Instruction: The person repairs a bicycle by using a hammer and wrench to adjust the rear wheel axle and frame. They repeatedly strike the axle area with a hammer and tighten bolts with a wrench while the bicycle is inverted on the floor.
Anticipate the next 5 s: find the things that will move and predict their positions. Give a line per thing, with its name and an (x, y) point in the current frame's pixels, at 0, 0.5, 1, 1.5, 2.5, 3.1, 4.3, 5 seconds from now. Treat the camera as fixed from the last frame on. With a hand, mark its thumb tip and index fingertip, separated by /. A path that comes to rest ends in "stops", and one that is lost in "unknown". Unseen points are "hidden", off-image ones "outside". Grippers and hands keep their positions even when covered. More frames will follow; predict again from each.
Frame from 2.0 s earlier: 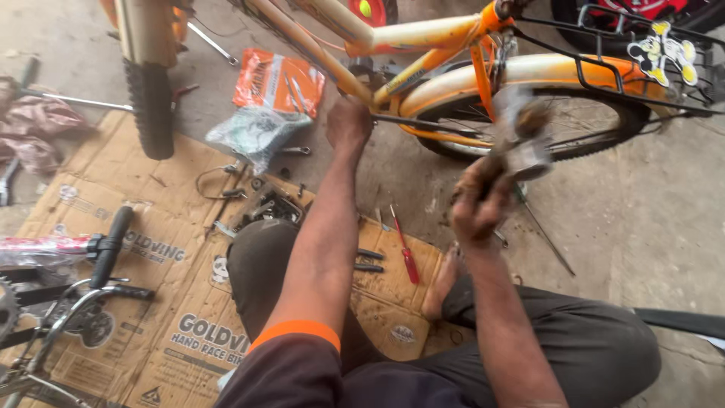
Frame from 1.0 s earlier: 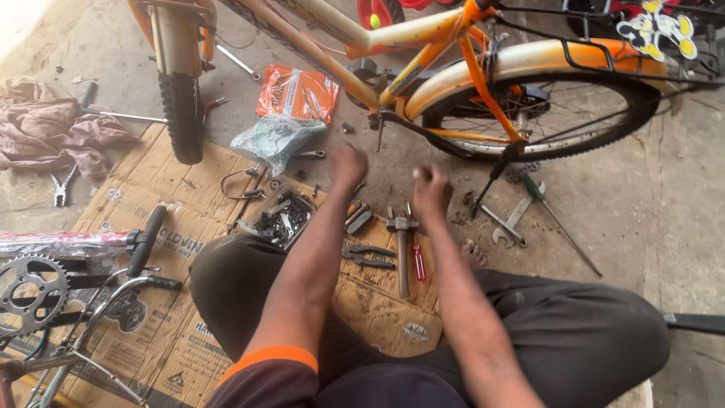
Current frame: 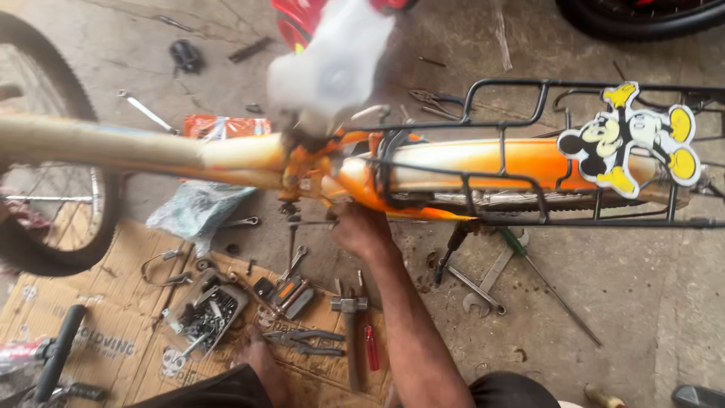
large flat open-ended wrench: hidden hidden (352, 222) (385, 195) (368, 212) (369, 202) (362, 222) (334, 211)
orange and white bicycle: (317, 176) (314, 173) (320, 159) stops
black crank arm with pedal spindle: (312, 222) (310, 221) (343, 194) (357, 191) (344, 194) (345, 190) (295, 188) (298, 185)
left hand: (373, 400)/(369, 395) (361, 385)/(357, 380) (340, 236)/(324, 229) (398, 200)/(391, 200) (369, 216)/(365, 224) (374, 213)/(371, 220) (277, 199)/(275, 198) (283, 193)/(284, 193)
right hand: (338, 227)/(331, 219) (339, 227)/(323, 220) (357, 202)/(352, 190) (379, 201)/(387, 191) (366, 206)/(358, 205) (373, 187)/(367, 193) (359, 225)/(349, 216) (327, 228)/(338, 222)

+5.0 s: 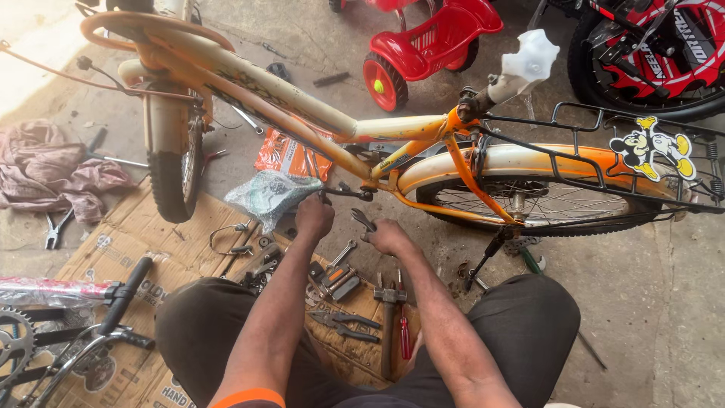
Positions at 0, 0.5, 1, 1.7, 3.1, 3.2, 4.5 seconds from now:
large flat open-ended wrench: (367, 223) (365, 229) (367, 216) (372, 216) (377, 196) (369, 190) (355, 191)
left hand: (327, 199)/(325, 200) (332, 200)/(331, 192) (335, 199)/(336, 194) (332, 201)/(336, 195) (337, 201)/(340, 200) (337, 199)/(340, 198) (342, 207)/(337, 206)
right hand: (359, 236)/(368, 234) (370, 250)/(372, 233) (363, 235)/(379, 227) (381, 233)/(388, 224) (407, 210)/(418, 210) (398, 198)/(404, 193) (379, 197)/(386, 201)

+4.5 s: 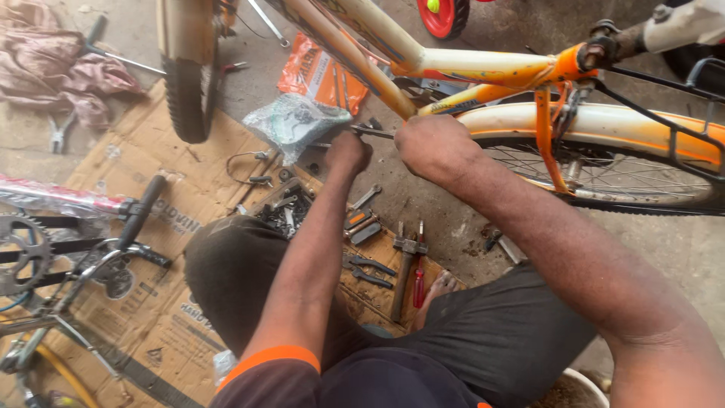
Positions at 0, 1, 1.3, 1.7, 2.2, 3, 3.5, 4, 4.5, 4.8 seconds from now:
large flat open-ended wrench: (383, 134) (375, 156) (368, 138) (375, 144) (406, 135) (401, 132) (447, 127) (475, 148) (471, 149) (463, 153)
orange and white bicycle: (462, 100) (451, 109) (449, 105) (454, 109) (448, 81) stops
black crank arm with pedal spindle: (362, 131) (363, 150) (352, 135) (355, 146) (370, 111) (362, 117) (370, 111) (395, 123) (408, 135) (410, 135)
left hand: (362, 146)/(357, 144) (338, 160)/(338, 160) (341, 148)/(336, 147) (340, 154)/(337, 156) (351, 114)/(347, 116) (351, 124)/(347, 125) (355, 123)/(354, 122) (404, 142)/(409, 142) (431, 169)/(433, 171) (435, 170)/(439, 173)
right hand: (409, 143)/(414, 148) (406, 183)/(407, 185) (399, 162)/(400, 165) (403, 175)/(402, 175) (426, 163)/(417, 147) (442, 152)/(422, 134) (475, 154)/(465, 130) (500, 156)/(501, 146) (491, 144)/(489, 145) (491, 149)/(485, 148)

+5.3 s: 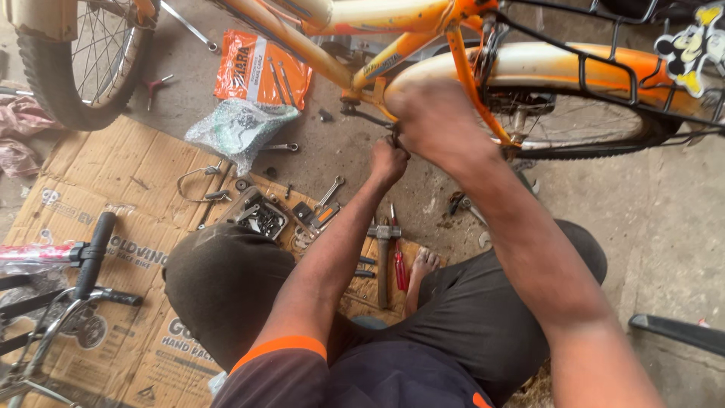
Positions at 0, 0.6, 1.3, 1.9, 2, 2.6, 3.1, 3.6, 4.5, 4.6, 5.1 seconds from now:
large flat open-ended wrench: (397, 128) (326, 120) (302, 96) (353, 146) (342, 144) (322, 141) (334, 136) (329, 136) (322, 140) (320, 139) (331, 136)
orange and white bicycle: (391, 57) (391, 57) (394, 53) (370, 67) (372, 68) (394, 67) (400, 69) (408, 68) (421, 39) (421, 35) (417, 34)
black crank arm with pedal spindle: (372, 118) hidden hidden (318, 124) (314, 125) (328, 128) (338, 122) (339, 123) (347, 97) stops
left hand: (407, 146)/(405, 143) (402, 147)/(394, 129) (390, 138)/(387, 124) (312, 142)/(309, 143) (296, 141)/(295, 141) (298, 144)/(300, 145) (311, 141)/(313, 139) (310, 139)/(311, 136) (394, 48)/outside (395, 52)/outside (410, 38)/outside
right hand: (409, 112)/(398, 111) (318, 137)/(322, 129) (289, 106)/(289, 98) (387, 163)/(386, 158) (378, 166)/(374, 157) (325, 150)/(327, 139) (330, 144)/(331, 137) (319, 144)/(327, 141) (316, 143)/(323, 141) (317, 142)/(323, 140) (327, 129)/(323, 116)

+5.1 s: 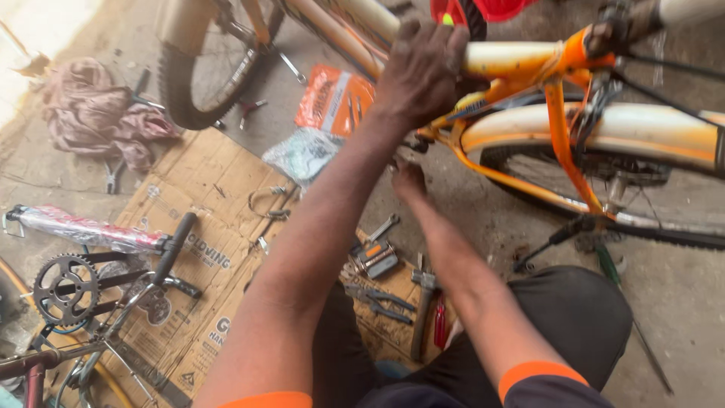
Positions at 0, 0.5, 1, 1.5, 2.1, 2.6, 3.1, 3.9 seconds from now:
large flat open-ended wrench: (395, 165) (393, 185) (390, 206) (440, 174) (447, 125) (412, 117) (412, 118) (466, 65)
orange and white bicycle: (481, 104) (485, 98) (488, 92) (482, 92) (475, 75) (486, 71) (479, 74) (468, 93)
black crank arm with pedal spindle: (410, 144) (410, 144) (410, 144) (410, 144) (406, 124) (395, 114) (398, 113) (411, 127)
right hand: (393, 159)/(391, 146) (386, 161)/(384, 155) (378, 190)/(373, 191) (465, 182)/(461, 181) (472, 133)/(462, 123) (433, 120)/(438, 122) (433, 122)/(435, 115) (475, 74)/(476, 65)

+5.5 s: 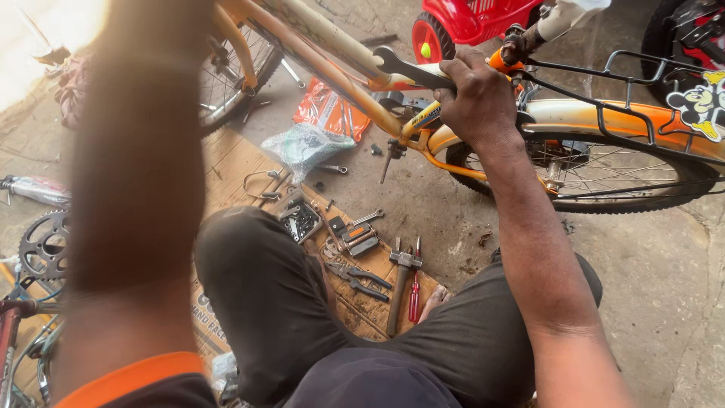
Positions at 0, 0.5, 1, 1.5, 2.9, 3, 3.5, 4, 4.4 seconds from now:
large flat open-ended wrench: (436, 79) (450, 75) (468, 62) (465, 70) (498, 146) (500, 150) (492, 161) stops
orange and white bicycle: (428, 113) (444, 100) (459, 96) (456, 105) (475, 96) (471, 97) (465, 101) stops
black crank arm with pedal spindle: (392, 152) (392, 152) (392, 152) (392, 152) (426, 133) (432, 136) (443, 130) (438, 132) (434, 134)
right hand: (437, 92)/(441, 66) (456, 88)/(468, 59) (467, 72)/(479, 51) (468, 82)/(481, 63) (503, 164)/(511, 141) (505, 166)/(512, 144) (499, 172)/(503, 154) (503, 171)/(507, 156) (510, 171)/(503, 160)

